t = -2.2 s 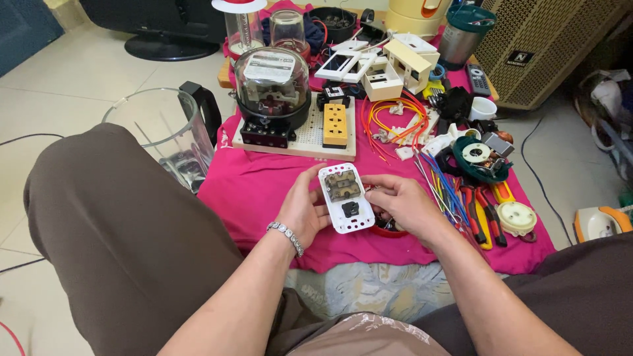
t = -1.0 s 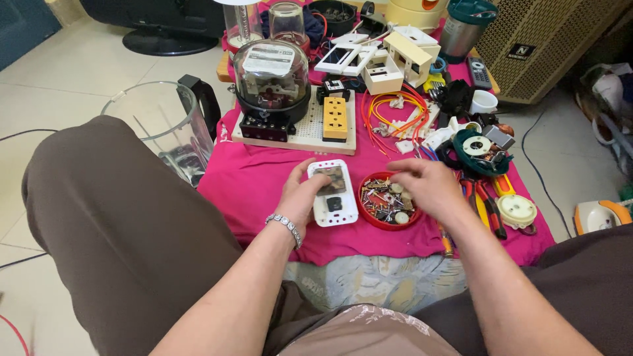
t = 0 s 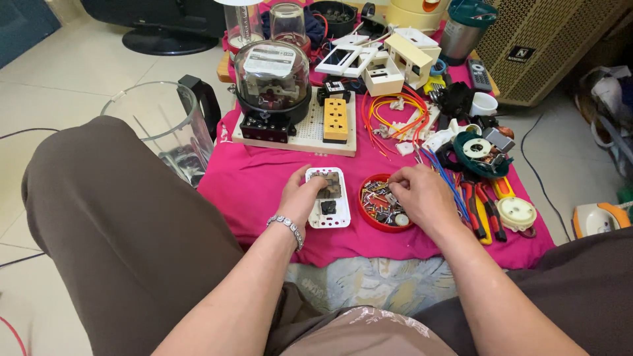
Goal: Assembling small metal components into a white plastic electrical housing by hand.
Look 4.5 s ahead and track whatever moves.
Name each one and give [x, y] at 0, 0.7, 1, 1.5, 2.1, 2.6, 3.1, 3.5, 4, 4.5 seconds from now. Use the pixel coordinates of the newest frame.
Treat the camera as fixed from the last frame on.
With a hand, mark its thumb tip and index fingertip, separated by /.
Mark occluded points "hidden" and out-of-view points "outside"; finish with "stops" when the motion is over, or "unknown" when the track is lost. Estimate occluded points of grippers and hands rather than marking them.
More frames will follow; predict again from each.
right hand: [394, 188]/[392, 184] [401, 191]/[381, 190] [401, 189]/[383, 186] [406, 185]/[386, 183] [424, 188]/[400, 190] [401, 195]/[395, 195] [410, 186]/[405, 185] [411, 194]/[392, 192] [421, 200]/[404, 202] [408, 197]/[406, 192]

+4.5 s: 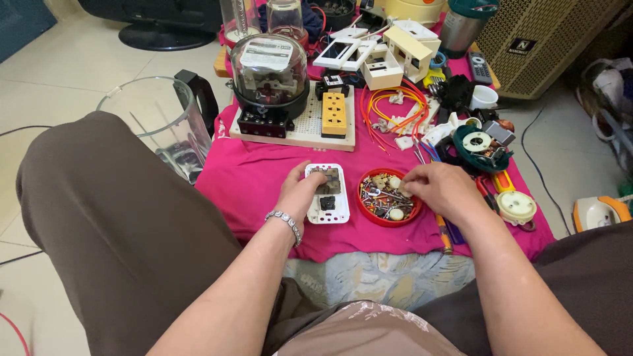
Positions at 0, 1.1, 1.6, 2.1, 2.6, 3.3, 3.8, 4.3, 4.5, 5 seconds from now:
right hand: [408, 191]/[405, 185] [391, 200]/[376, 200] [427, 188]/[414, 189] [428, 191]/[414, 187] [423, 193]/[405, 192] [414, 187]/[398, 180] [407, 187]/[391, 183] [403, 186]/[392, 183] [398, 186]/[392, 182] [397, 184]/[395, 181]

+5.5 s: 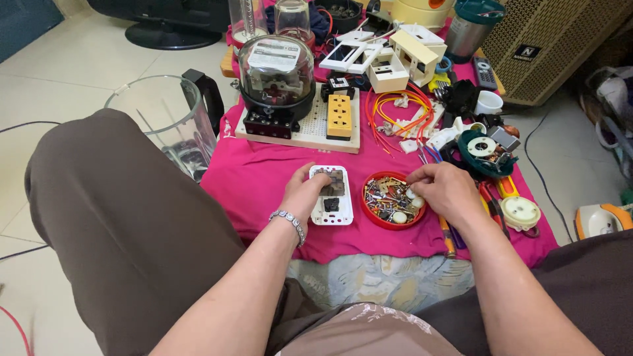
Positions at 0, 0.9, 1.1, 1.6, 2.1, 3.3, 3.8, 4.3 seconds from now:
right hand: [416, 191]/[411, 185] [394, 191]/[392, 183] [386, 194]/[383, 185] [403, 190]/[391, 188] [403, 189]/[384, 184] [404, 189]/[384, 188] [406, 185]/[386, 181] [397, 194]/[375, 189]

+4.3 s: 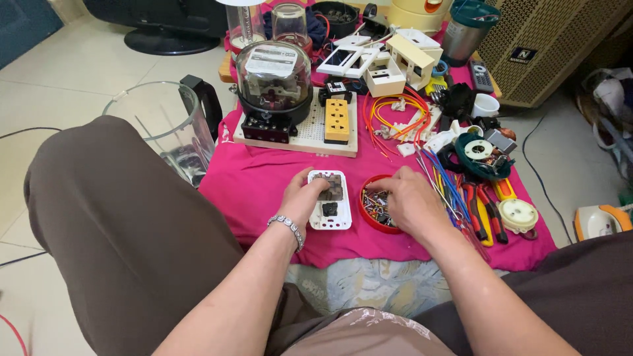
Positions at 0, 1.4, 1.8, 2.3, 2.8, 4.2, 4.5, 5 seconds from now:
right hand: [396, 196]/[373, 192] [395, 197]/[370, 200] [409, 190]/[386, 189] [398, 194]/[373, 194] [399, 195]/[374, 194] [411, 188]/[389, 188] [409, 193]/[386, 200] [413, 193]/[388, 195]

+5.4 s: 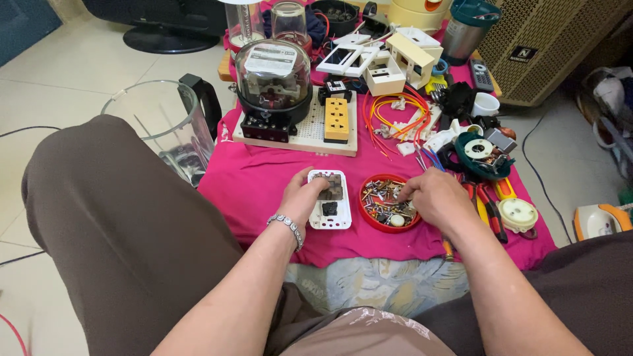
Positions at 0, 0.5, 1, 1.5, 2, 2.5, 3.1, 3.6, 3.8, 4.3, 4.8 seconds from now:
right hand: [421, 193]/[397, 202] [417, 200]/[393, 203] [416, 199]/[389, 202] [411, 199]/[385, 200] [405, 203]/[379, 209] [406, 201]/[383, 210] [407, 205]/[384, 207] [392, 210]/[386, 203] [395, 224]/[382, 219] [414, 212]/[396, 219] [416, 214]/[396, 222]

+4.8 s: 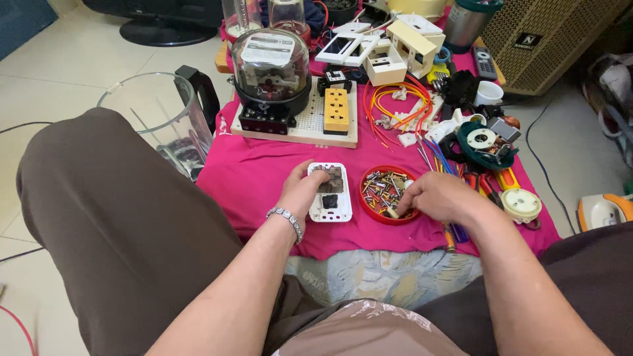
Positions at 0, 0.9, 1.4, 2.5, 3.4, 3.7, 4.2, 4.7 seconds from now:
right hand: [417, 205]/[397, 213] [433, 197]/[405, 208] [437, 193]/[413, 200] [436, 185]/[408, 182] [434, 183]/[412, 181] [433, 188]/[408, 183] [435, 185]/[406, 188] [437, 182]/[408, 181]

